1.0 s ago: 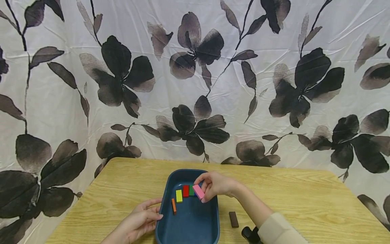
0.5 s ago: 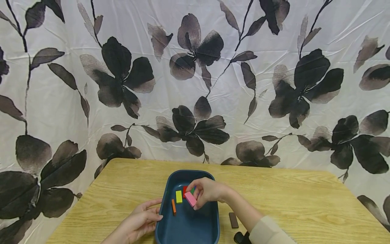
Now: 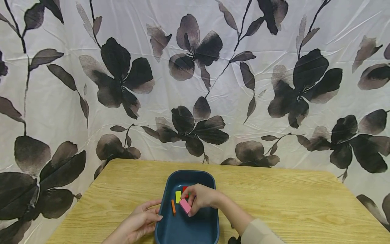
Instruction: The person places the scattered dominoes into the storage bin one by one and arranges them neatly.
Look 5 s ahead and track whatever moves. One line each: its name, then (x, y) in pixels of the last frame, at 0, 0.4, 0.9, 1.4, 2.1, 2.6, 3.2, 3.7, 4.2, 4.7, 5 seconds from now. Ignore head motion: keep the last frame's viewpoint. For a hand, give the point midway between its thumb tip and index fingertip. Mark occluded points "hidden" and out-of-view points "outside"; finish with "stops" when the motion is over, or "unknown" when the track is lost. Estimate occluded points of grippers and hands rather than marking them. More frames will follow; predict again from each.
pink domino: (186, 206) (182, 213) stops
brown domino: (233, 220) (233, 220) (233, 220) (233, 220) (233, 220) (233, 220) (233, 219) (228, 206) (221, 191) (214, 184) (209, 183)
right hand: (181, 207) (181, 207) (195, 194) (209, 193) (226, 207) (229, 215) (227, 220) (223, 207) (216, 192) (209, 186) (204, 185)

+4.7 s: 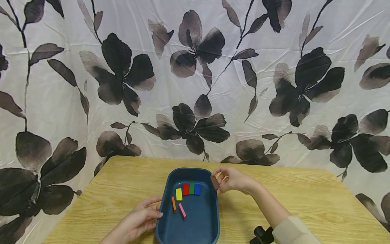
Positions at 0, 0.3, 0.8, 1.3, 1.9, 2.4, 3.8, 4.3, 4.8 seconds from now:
brown domino: (215, 182) (210, 181) (202, 182) (194, 187) (191, 194) (188, 203) stops
right hand: (210, 184) (205, 182) (196, 184) (189, 188) (186, 195) (188, 192) (230, 195) (243, 212) (250, 225)

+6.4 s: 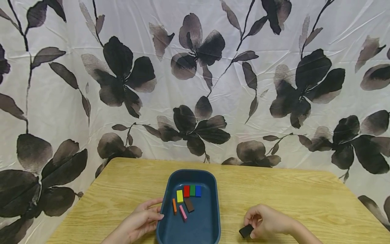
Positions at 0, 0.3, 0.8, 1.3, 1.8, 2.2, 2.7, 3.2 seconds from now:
black domino: (246, 230) (241, 220) (227, 208) (211, 206) (198, 207) (190, 221) (189, 228) (189, 231)
right hand: (243, 229) (237, 219) (224, 207) (208, 205) (195, 206) (188, 219) (187, 226) (186, 229)

